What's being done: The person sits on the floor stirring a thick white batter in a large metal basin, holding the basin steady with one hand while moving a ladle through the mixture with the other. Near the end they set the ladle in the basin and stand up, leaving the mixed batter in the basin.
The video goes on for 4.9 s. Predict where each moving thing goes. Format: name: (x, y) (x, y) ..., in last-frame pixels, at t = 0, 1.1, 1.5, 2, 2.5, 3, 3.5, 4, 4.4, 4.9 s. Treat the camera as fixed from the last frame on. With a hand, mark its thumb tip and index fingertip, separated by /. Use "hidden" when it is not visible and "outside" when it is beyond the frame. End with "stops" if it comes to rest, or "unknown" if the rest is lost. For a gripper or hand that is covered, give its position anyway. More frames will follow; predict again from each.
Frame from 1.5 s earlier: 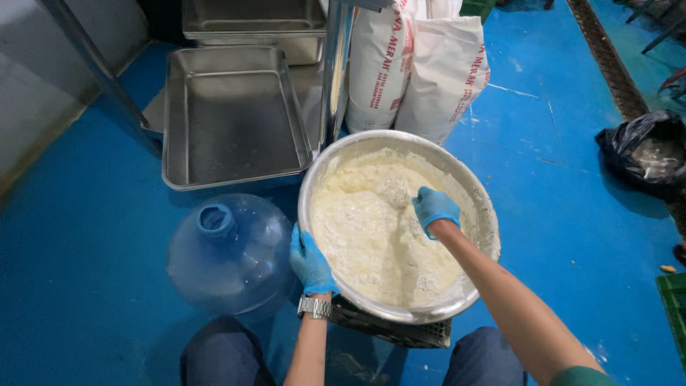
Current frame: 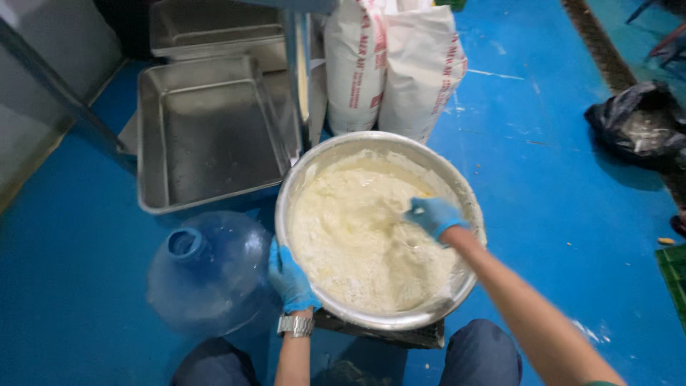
batter-coated white ladle: (397, 218) (388, 210) (427, 183) (337, 193) (312, 243) (421, 244) (451, 246) (401, 244) (406, 231) (404, 225)
right hand: (408, 218)/(414, 214) (401, 212)/(407, 209) (435, 180)/(447, 178) (335, 159)/(339, 160) (319, 244)/(328, 234) (449, 238)/(453, 238) (465, 245)/(473, 243) (417, 245)/(430, 254) (421, 230)/(434, 235) (408, 231)/(424, 232)

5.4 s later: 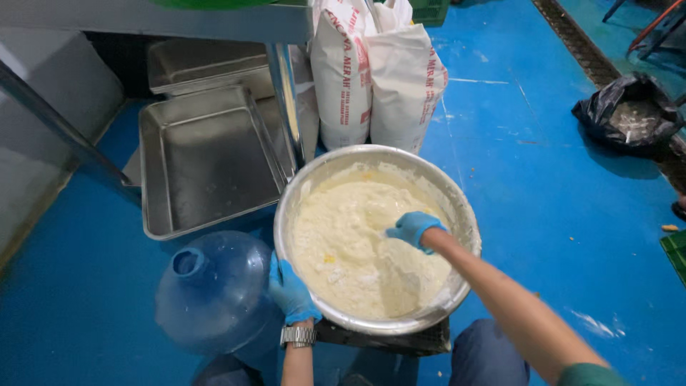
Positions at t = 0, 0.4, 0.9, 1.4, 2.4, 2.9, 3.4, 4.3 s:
batter-coated white ladle: (382, 231) (400, 241) (405, 245) (364, 241) (389, 222) (415, 198) (313, 218) (378, 212)
right hand: (393, 228)/(407, 228) (405, 249)/(421, 249) (408, 245)/(424, 244) (375, 236)/(390, 237) (402, 221)/(415, 225) (417, 173)/(423, 174) (308, 190)/(311, 188) (406, 212)/(408, 211)

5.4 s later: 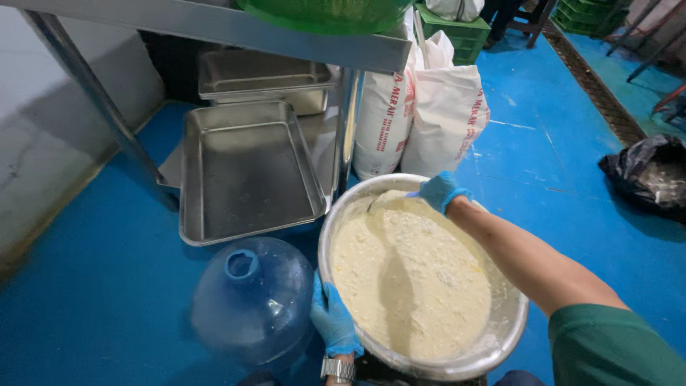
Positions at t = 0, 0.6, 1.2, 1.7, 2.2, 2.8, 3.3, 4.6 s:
batter-coated white ladle: (397, 196) (495, 273) (478, 225) (484, 327) (381, 297) (423, 297) (390, 311) (398, 322)
left hand: (329, 282)/(321, 269) (327, 286)/(319, 272) (330, 282)/(320, 269) (328, 283)/(320, 272) (328, 296)/(317, 285) stops
right hand: (419, 190)/(428, 192) (512, 293)/(528, 294) (500, 234)/(504, 237) (492, 334)/(500, 339) (393, 294)/(400, 306) (432, 297)/(443, 301) (413, 321)/(432, 329) (412, 320)/(420, 327)

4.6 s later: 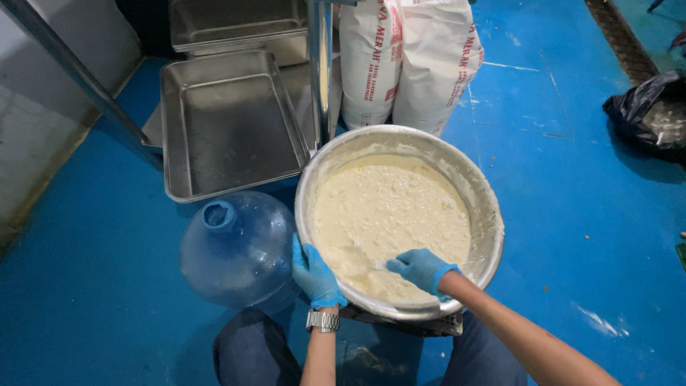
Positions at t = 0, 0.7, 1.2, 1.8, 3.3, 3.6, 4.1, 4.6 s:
batter-coated white ladle: (375, 266) (399, 247) (396, 238) (393, 222) (454, 206) (451, 190) (469, 254) (428, 302)
right hand: (387, 264)/(397, 270) (412, 246)/(422, 251) (409, 242)/(421, 245) (403, 222)/(415, 225) (478, 204)/(484, 206) (467, 196)/(470, 198) (498, 269)/(498, 265) (432, 296)/(445, 301)

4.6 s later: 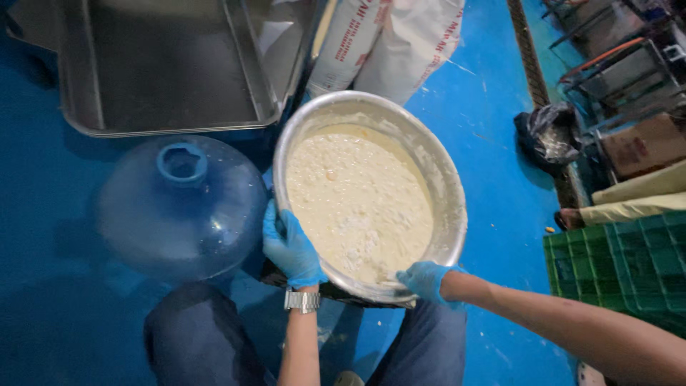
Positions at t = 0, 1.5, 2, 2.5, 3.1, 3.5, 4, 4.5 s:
batter-coated white ladle: (392, 282) (376, 142) (387, 115) (426, 156) (420, 190) (367, 171) (369, 178) (336, 166)
left hand: (284, 211)/(276, 197) (289, 214)/(277, 202) (280, 185)/(270, 171) (279, 169)/(271, 158) (278, 170)/(268, 158) (281, 168)/(273, 156) (283, 166)/(274, 154) (287, 167)/(277, 154)
right hand: (399, 277)/(407, 281) (382, 148)/(387, 162) (406, 123)/(407, 123) (442, 157)/(446, 160) (441, 209)/(447, 219) (377, 180)/(383, 200) (375, 183)/(378, 193) (352, 178)/(352, 197)

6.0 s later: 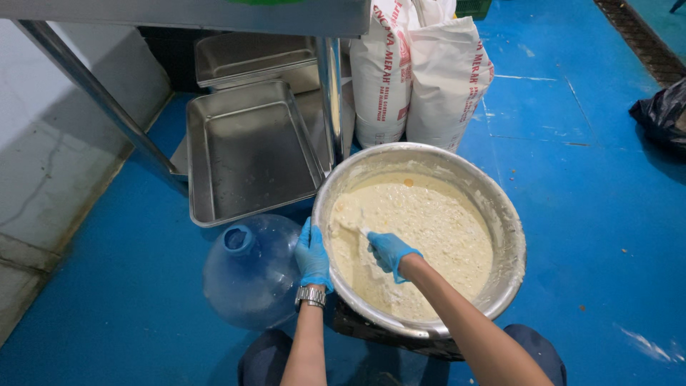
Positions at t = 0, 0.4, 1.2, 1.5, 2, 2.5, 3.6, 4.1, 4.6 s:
batter-coated white ladle: (357, 227) (346, 238) (410, 231) (424, 198) (385, 192) (358, 207) (345, 224) (351, 268) (411, 317)
right hand: (365, 231)/(371, 250) (357, 254)/(362, 266) (431, 250)/(438, 255) (428, 205)/(427, 219) (392, 197)/(391, 214) (359, 212)/(361, 227) (342, 235)/(339, 253) (373, 300)/(381, 298) (469, 340)/(455, 326)

